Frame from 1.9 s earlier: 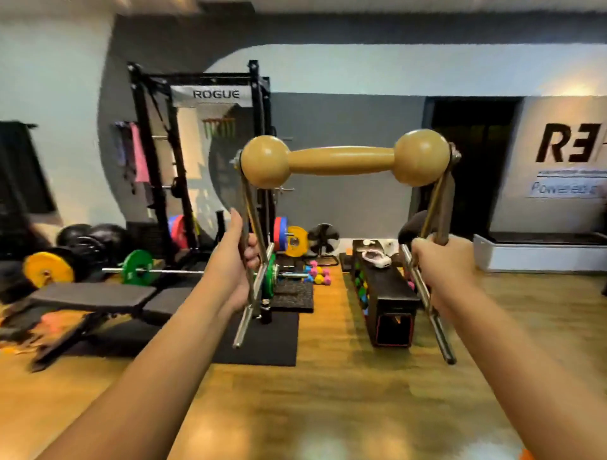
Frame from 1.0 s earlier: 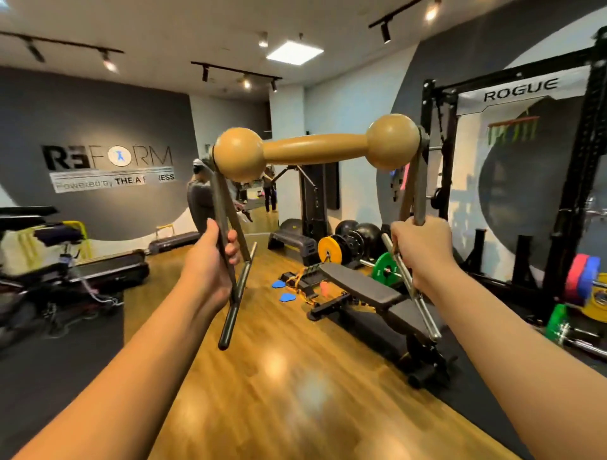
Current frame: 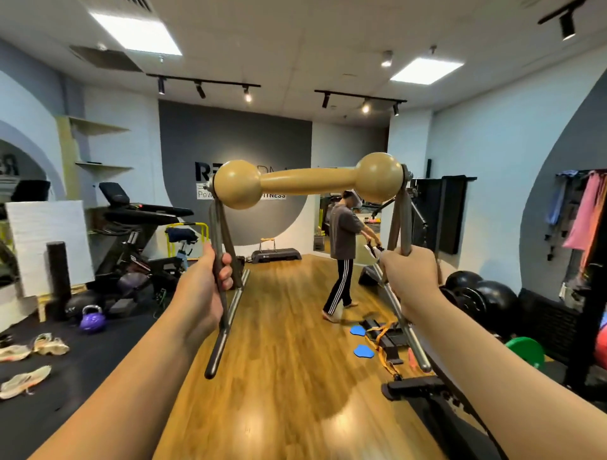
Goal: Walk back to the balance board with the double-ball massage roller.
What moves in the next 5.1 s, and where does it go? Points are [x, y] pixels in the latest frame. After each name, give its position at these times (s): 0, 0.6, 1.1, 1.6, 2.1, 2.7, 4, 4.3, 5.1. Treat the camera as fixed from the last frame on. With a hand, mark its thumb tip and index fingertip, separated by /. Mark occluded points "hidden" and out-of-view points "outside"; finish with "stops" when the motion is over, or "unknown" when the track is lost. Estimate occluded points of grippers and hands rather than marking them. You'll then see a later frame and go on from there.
wooden double-ball massage roller on metal stand: [308, 181] [287, 190] [285, 197] [287, 192] [274, 191] stops
left hand: [208, 241]/[223, 251] [232, 221]/[244, 229] [249, 217]/[258, 223] [258, 209]/[264, 213] [250, 200]/[254, 206] [250, 201]/[253, 204] [255, 199]/[257, 202] [257, 198]/[260, 201] [260, 198]/[262, 200]
right hand: [383, 257]/[394, 264] [327, 232]/[330, 233] [315, 227]/[318, 226] [308, 215]/[309, 215] [291, 209]/[292, 210] [284, 205]/[286, 206] [279, 203]/[279, 204] stops

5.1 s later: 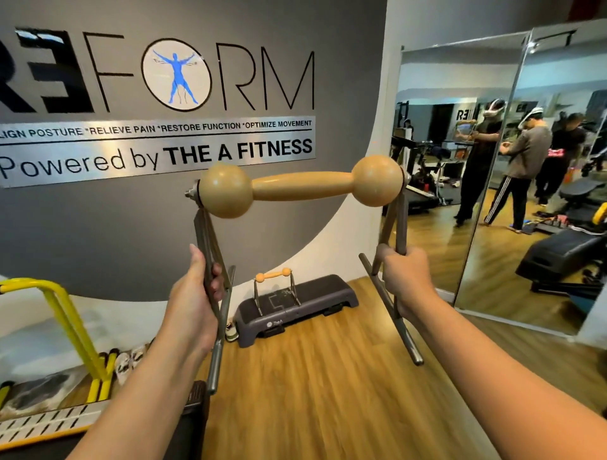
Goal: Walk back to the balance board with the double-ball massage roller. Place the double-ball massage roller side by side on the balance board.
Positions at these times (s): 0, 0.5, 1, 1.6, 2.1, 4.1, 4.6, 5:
wooden double-ball massage roller on metal stand: [303, 186] [320, 168] [321, 171] [327, 182] [327, 197] hidden hidden [325, 275]
left hand: [198, 243]/[222, 258] [265, 200]/[276, 211] [282, 195]/[288, 197] [301, 201]/[304, 201] [309, 210]/[306, 216] unknown
right hand: [378, 248]/[382, 257] [364, 206]/[368, 209] [353, 195]/[355, 199] [351, 199]/[352, 201] [344, 211]/[347, 211] unknown

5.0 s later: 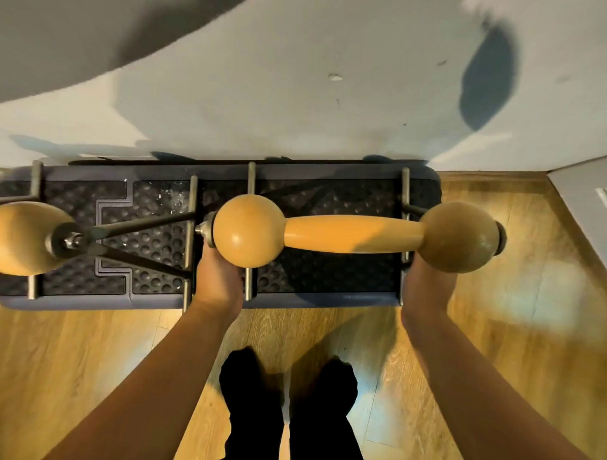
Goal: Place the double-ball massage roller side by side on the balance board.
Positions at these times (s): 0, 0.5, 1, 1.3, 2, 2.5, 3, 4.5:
wooden double-ball massage roller on metal stand: [353, 234] [353, 233] [353, 233] [353, 233] [353, 233] [356, 236] [337, 241] [323, 249]
wooden double-ball massage roller on metal stand: [11, 238] [11, 238] [11, 238] [11, 238] [11, 238] [28, 246] [82, 240] [87, 244]
right hand: [413, 254]/[422, 254] [265, 357]/[298, 389] [221, 300]/[250, 190] [243, 303]/[259, 156] [277, 272]/[287, 140] [305, 249]/[306, 237] [292, 256]/[289, 250] [277, 258]/[277, 252]

